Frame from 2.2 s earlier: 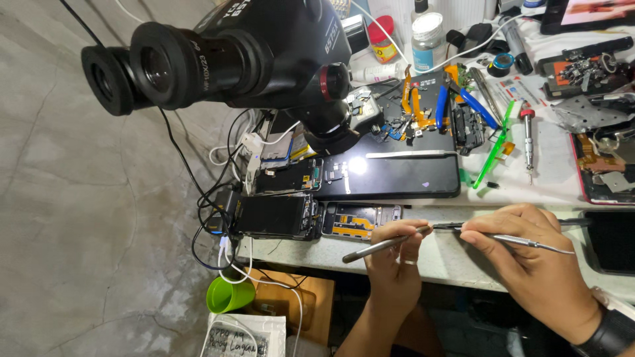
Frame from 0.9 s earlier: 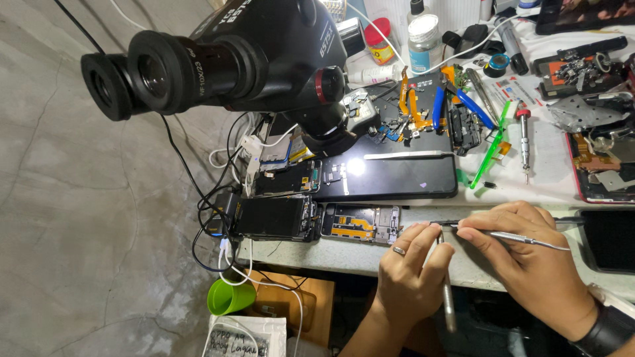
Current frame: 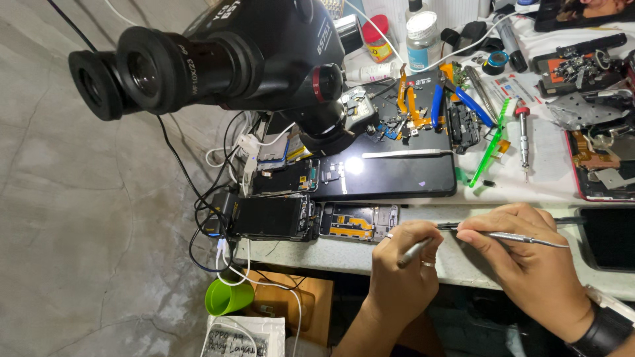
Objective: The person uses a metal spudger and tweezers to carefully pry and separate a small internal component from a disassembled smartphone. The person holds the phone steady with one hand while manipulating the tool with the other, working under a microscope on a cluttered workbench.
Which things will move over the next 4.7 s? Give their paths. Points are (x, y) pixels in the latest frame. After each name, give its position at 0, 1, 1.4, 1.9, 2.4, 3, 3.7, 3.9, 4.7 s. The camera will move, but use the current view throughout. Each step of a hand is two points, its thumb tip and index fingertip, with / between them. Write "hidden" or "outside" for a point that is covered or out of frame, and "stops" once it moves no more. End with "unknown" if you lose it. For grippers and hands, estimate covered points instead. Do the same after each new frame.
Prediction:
metal precision knife with ribbed handle: (417, 250) (416, 230) (407, 248) (403, 241) (401, 238) (418, 256) (406, 200) (407, 204) (412, 270)
silver spudger with curved tip: (516, 237) (514, 240) (520, 238) (527, 234) (518, 253) (501, 260) (485, 217) (489, 231) (528, 305)
thin black smartphone frame with screen: (506, 223) (506, 226) (503, 224) (504, 225) (505, 228) (498, 217) (501, 247) (508, 243) (519, 245)
left hand: (438, 237)/(435, 236) (439, 231)/(434, 227) (436, 236)/(428, 232) (433, 233)/(427, 228) (433, 233)/(426, 230) (436, 242)/(434, 239) (430, 209)/(425, 204) (433, 208)/(426, 204) (440, 254)/(434, 252)
right hand: (468, 240)/(466, 228) (465, 242)/(463, 230) (470, 240)/(465, 227) (477, 235)/(471, 228) (465, 249)/(461, 234) (455, 253)/(453, 238) (455, 224)/(455, 217) (454, 229)/(458, 218) (469, 275)/(469, 256)

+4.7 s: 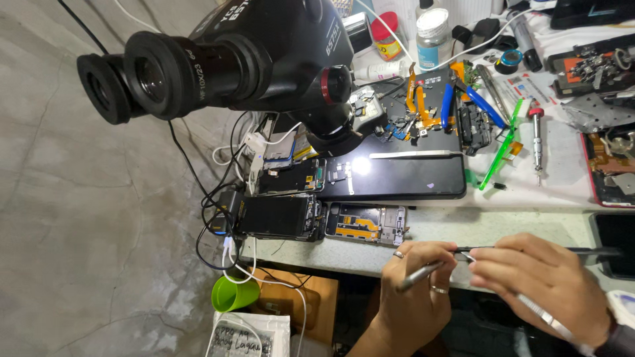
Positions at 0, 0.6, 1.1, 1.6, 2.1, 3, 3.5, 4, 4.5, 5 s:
metal precision knife with ribbed handle: (421, 275) (414, 271) (413, 245) (412, 222) (415, 228) (396, 262) (416, 274) (422, 268) (431, 255) (403, 222)
silver spudger with curved tip: (541, 313) (546, 281) (547, 249) (558, 240) (563, 248) (547, 252) stops
thin black smartphone frame with screen: (534, 251) (533, 257) (536, 227) (536, 233) stops
left hand: (450, 258)/(444, 257) (450, 260)/(443, 254) (446, 238)/(450, 233) (451, 226)/(444, 221) (454, 232)/(445, 226) (435, 254)/(418, 246) (451, 255)/(435, 251) (456, 249)/(444, 244) (457, 245)/(449, 239) (445, 227)/(429, 221)
right hand: (479, 280)/(480, 261) (486, 267)/(485, 255) (488, 242)/(488, 230) (496, 240)/(495, 231) (498, 244)/(494, 237) (491, 247)/(487, 238) stops

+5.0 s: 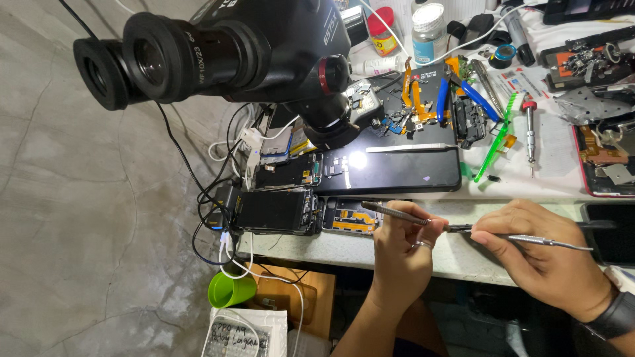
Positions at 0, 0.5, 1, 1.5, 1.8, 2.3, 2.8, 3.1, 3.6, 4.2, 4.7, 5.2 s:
metal precision knife with ribbed handle: (399, 214) (400, 263) (410, 266) (402, 239) (401, 259) (396, 233) (394, 222) (396, 268) (396, 245) (392, 221) (395, 221) (394, 259)
silver spudger with curved tip: (537, 240) (530, 236) (535, 240) (534, 240) (537, 240) (536, 241) (525, 247) (519, 236) (521, 237) (527, 238) (527, 242) (522, 237)
left hand: (440, 219)/(424, 213) (436, 246)/(421, 243) (443, 249)/(426, 246) (437, 234)/(423, 228) (438, 247)/(423, 242) (436, 231)/(420, 225) (433, 227)/(420, 219) (429, 254)/(413, 252) (432, 240)/(416, 234) (429, 227)/(413, 218) (429, 226)/(412, 217) (430, 246)/(412, 242)

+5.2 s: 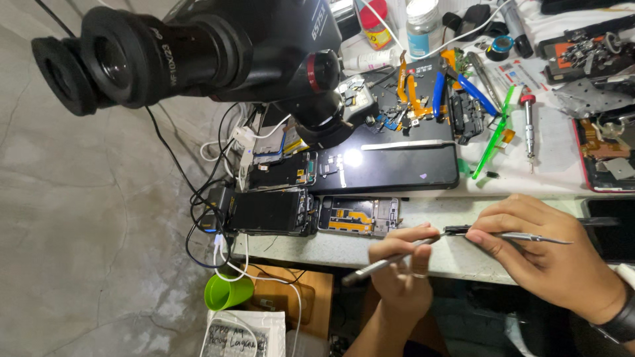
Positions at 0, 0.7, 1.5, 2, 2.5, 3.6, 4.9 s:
metal precision knife with ribbed handle: (391, 260) (410, 250) (431, 231) (434, 220) (436, 222) (428, 220) (425, 224)
silver spudger with curved tip: (522, 236) (525, 237) (523, 232) (521, 222) (517, 226) (599, 226) (576, 245)
thin black smartphone frame with screen: (530, 226) (538, 227) (539, 225) (538, 225) (538, 227) (524, 227) (515, 223)
left hand: (428, 246)/(410, 242) (451, 242)/(434, 236) (465, 235)/(453, 228) (464, 228)/(450, 221) (465, 229)/(449, 219) (462, 223)/(446, 220) (459, 225)/(445, 220)
right hand: (480, 239)/(478, 228) (488, 241)/(480, 231) (482, 244)/(481, 234) (483, 236)/(480, 228) (481, 238)/(481, 229) (532, 238)/(519, 228) (520, 245)/(519, 228)

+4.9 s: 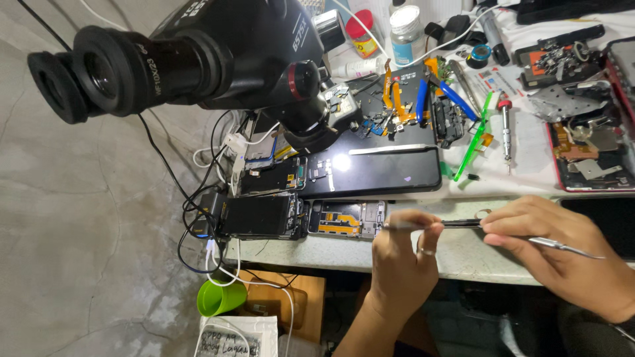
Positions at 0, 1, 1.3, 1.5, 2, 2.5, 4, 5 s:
metal precision knife with ribbed handle: (407, 225) (369, 226) (363, 228) (360, 228) (385, 238) (394, 253) (400, 251) (401, 220)
silver spudger with curved tip: (548, 243) (480, 241) (481, 235) (492, 209) (492, 202) (494, 206) (499, 215) (544, 199)
thin black smartphone frame with screen: (491, 222) (482, 213) (479, 214) (472, 204) (473, 216) (471, 217) (479, 218) (477, 218)
left hand: (438, 225)/(425, 221) (400, 225)/(386, 219) (392, 226)/(378, 221) (384, 223)/(370, 219) (423, 224)/(408, 220) (427, 236)/(413, 234) (436, 234)/(434, 234) (438, 218)/(423, 214)
right hand: (497, 244)/(495, 228) (491, 249)/(492, 235) (487, 243)/(484, 222) (490, 221)/(487, 202) (477, 213)/(479, 200) (482, 216)/(482, 204) (492, 226)/(485, 210) (505, 207)/(490, 208)

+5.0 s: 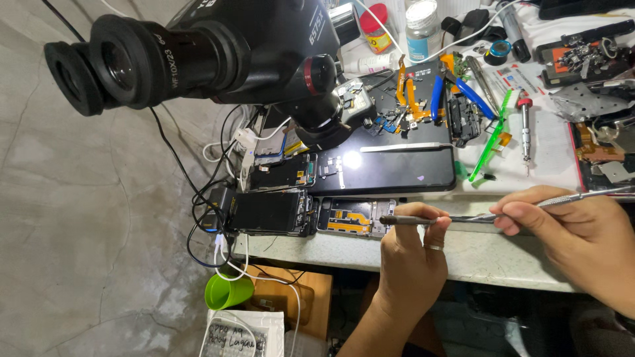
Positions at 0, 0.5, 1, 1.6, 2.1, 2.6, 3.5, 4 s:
metal precision knife with ribbed handle: (409, 220) (408, 222) (407, 220) (407, 219) (399, 231) (413, 224) (404, 212) (405, 211)
silver spudger with curved tip: (556, 201) (556, 204) (554, 249) (547, 237) (540, 224) (546, 231) (588, 232) (578, 235)
right hand: (515, 208)/(499, 210) (511, 214)/(499, 216) (494, 249)/(491, 230) (497, 230)/(495, 226) (496, 223)/(491, 221) (501, 226)/(496, 225) (540, 224)/(526, 226) (523, 223)/(526, 222)

